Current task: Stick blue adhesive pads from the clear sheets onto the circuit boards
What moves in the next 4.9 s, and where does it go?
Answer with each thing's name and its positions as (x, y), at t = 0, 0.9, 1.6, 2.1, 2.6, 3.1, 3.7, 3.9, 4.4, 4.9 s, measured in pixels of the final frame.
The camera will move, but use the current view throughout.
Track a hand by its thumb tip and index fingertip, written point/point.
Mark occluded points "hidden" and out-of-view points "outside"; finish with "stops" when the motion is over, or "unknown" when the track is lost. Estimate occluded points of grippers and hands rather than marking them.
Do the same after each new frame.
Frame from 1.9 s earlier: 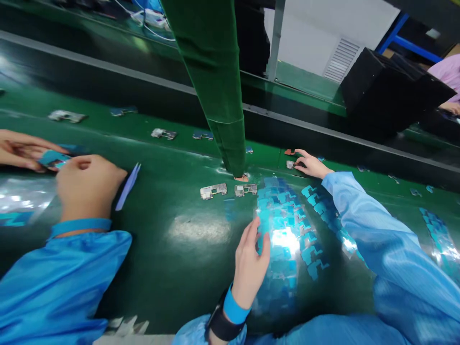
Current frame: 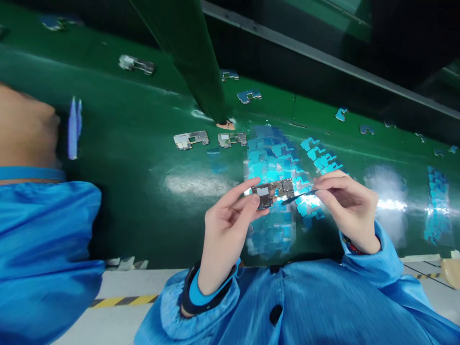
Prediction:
circuit board with metal shields: (272, 193) (283, 201) stops
blue adhesive pad: (298, 196) (283, 203) (279, 202) stops
left hand: (261, 195)/(259, 181) (279, 218)/(276, 188) (279, 219)/(276, 189) (275, 218)/(274, 190) (272, 220)/(274, 189) (273, 219)/(275, 190) (273, 220)/(274, 191) (273, 222)/(274, 190) (273, 219)/(274, 191) (273, 216)/(274, 191)
right hand: (315, 193)/(314, 190) (306, 192)/(307, 191) (304, 192)/(305, 191) stops

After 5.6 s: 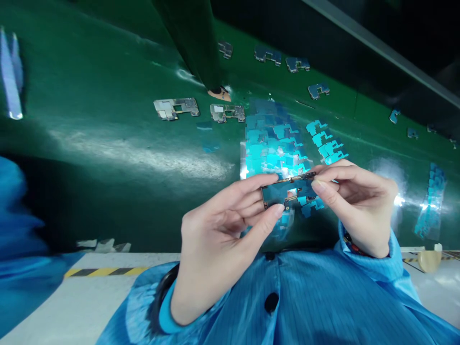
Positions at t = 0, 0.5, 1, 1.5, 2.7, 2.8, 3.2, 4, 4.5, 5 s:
circuit board with metal shields: (288, 190) (288, 191) (279, 195) (280, 196) (326, 85) stops
blue adhesive pad: (286, 192) (286, 192) (279, 197) (279, 198) (326, 85) stops
clear sheet of blue pads: hidden hidden hidden hidden (312, 183) (312, 183) (312, 183) (325, 166) (291, 185) (301, 168)
left hand: (281, 204)/(278, 178) (281, 205)/(279, 179) (282, 196)/(272, 200) (280, 196)/(271, 199) (234, 169)/(232, 155) (234, 169)/(237, 161) (269, 181)/(270, 177) (280, 193)/(282, 188) (276, 183)/(277, 181) (277, 162)/(280, 171)
right hand: (312, 188)/(315, 183) (311, 187)/(312, 184) (300, 193)/(299, 193) (295, 190)/(299, 192) (327, 105)/(337, 84) (323, 130)/(331, 105) (304, 186)/(308, 167) (312, 197)/(323, 177) (290, 169)/(288, 158) (290, 183)/(289, 170)

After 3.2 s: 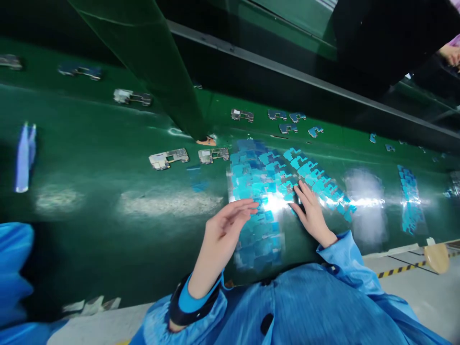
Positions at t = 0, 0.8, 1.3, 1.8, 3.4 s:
circuit board with metal shields: (242, 115) (242, 115) (242, 115) (242, 115) (277, 125)
blue adhesive pad: hidden hidden hidden (263, 193) (275, 110)
clear sheet of blue pads: (282, 187) (299, 184) (272, 206) (276, 191) (282, 196)
left hand: (253, 207)/(255, 203) (266, 216)/(269, 211) (261, 208)/(263, 205) (258, 190)/(263, 196) (242, 196)/(235, 175)
right hand: (291, 205)/(292, 187) (299, 214)/(305, 194) (274, 192)/(271, 183) (274, 205)/(270, 194) (279, 129)/(284, 117)

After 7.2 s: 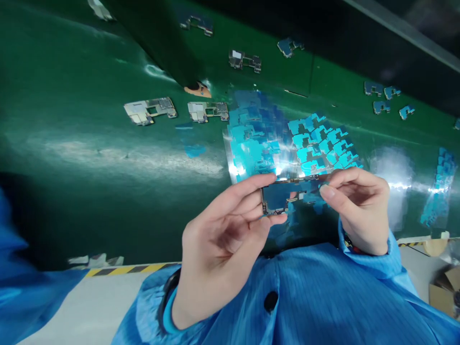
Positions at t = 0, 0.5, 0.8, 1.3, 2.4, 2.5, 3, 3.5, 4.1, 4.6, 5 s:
circuit board with metal shields: (289, 196) (285, 197) (284, 196) (285, 195) (283, 191) (282, 191) (276, 199) (278, 201) (294, 195) (363, 94) (381, 92)
circuit board with metal shields: (245, 61) (245, 61) (245, 61) (245, 61) (245, 61) (245, 61) (245, 61) (245, 61) (245, 61) (245, 61) (317, 81)
blue adhesive pad: (293, 195) (289, 196) (288, 196) (286, 196) (283, 193) (282, 193) (276, 201) (278, 204) (294, 197) (363, 94) (381, 92)
left hand: (277, 213)/(275, 176) (273, 214)/(271, 178) (273, 214)/(268, 178) (276, 214)/(269, 176) (275, 196)/(266, 190) (274, 196)/(265, 186) (276, 197)/(269, 194) (276, 200)/(267, 205) (279, 186)/(262, 183) (239, 175)/(233, 160) (244, 178)/(243, 167)
right hand: (314, 192)/(325, 190) (314, 192)/(323, 191) (313, 191)/(322, 190) (313, 191)/(320, 191) (305, 196)/(313, 194) (305, 196)/(313, 194) (299, 200)/(304, 201) (290, 199)/(300, 198) (291, 202)/(294, 201) (360, 78)/(359, 83) (316, 88)/(318, 84)

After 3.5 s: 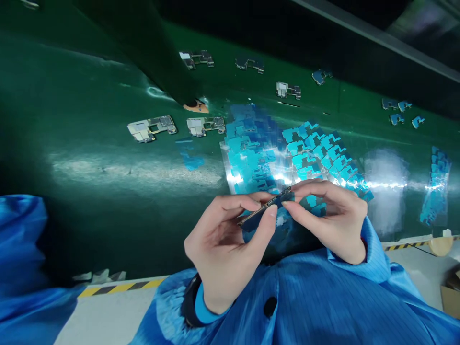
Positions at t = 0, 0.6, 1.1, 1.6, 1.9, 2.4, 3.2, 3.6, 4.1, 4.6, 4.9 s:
circuit board with metal shields: (267, 208) (269, 197) (349, 102) (367, 109) (390, 118) stops
circuit board with metal shields: (288, 91) (288, 91) (288, 91) (312, 78) (262, 192) (234, 198) (221, 275) (226, 257) (229, 251) (218, 263) (238, 293)
blue adhesive pad: (267, 211) (269, 198) (349, 102) (367, 109) (390, 118) stops
clear sheet of blue pads: (303, 156) (303, 156) (303, 156) (303, 156) (303, 156) (306, 166) (250, 180) (254, 173) (258, 173) (257, 166) (257, 166)
left hand: (271, 207)/(261, 212) (273, 193)/(257, 191) (234, 185)/(229, 171) (240, 188)/(238, 176) (265, 192)/(266, 190) (227, 194)/(227, 191) (255, 197)/(248, 226) (256, 194)/(241, 229) (260, 194)/(243, 226) (238, 198)/(238, 204) (264, 221)/(259, 229)
right hand: (284, 204)/(293, 203) (285, 208)/(288, 206) (347, 86)/(347, 90) (307, 97)/(308, 93) (272, 193)/(273, 184) (308, 192)/(306, 174) (265, 222)/(260, 199) (270, 207)/(264, 200) (272, 203)/(268, 206) (287, 204)/(289, 207) (276, 207)/(274, 206)

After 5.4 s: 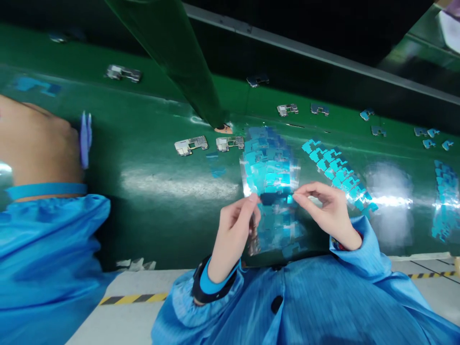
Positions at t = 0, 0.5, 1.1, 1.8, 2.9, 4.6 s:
circuit board with metal shields: (254, 240) (270, 192) (279, 208) (280, 210) (278, 208) (308, 108)
blue adhesive pad: (275, 198) (285, 200) (283, 208) (283, 211) (278, 209) (308, 108)
left hand: (255, 198)/(258, 220) (268, 206)/(265, 188) (268, 227)/(273, 196) (268, 229)/(271, 199) (275, 219)/(272, 201) (252, 198)/(250, 186)
right hand: (296, 196)/(296, 199) (303, 194)/(305, 192) (298, 199)/(300, 196) (300, 202)/(300, 200) (297, 204)/(298, 202) unknown

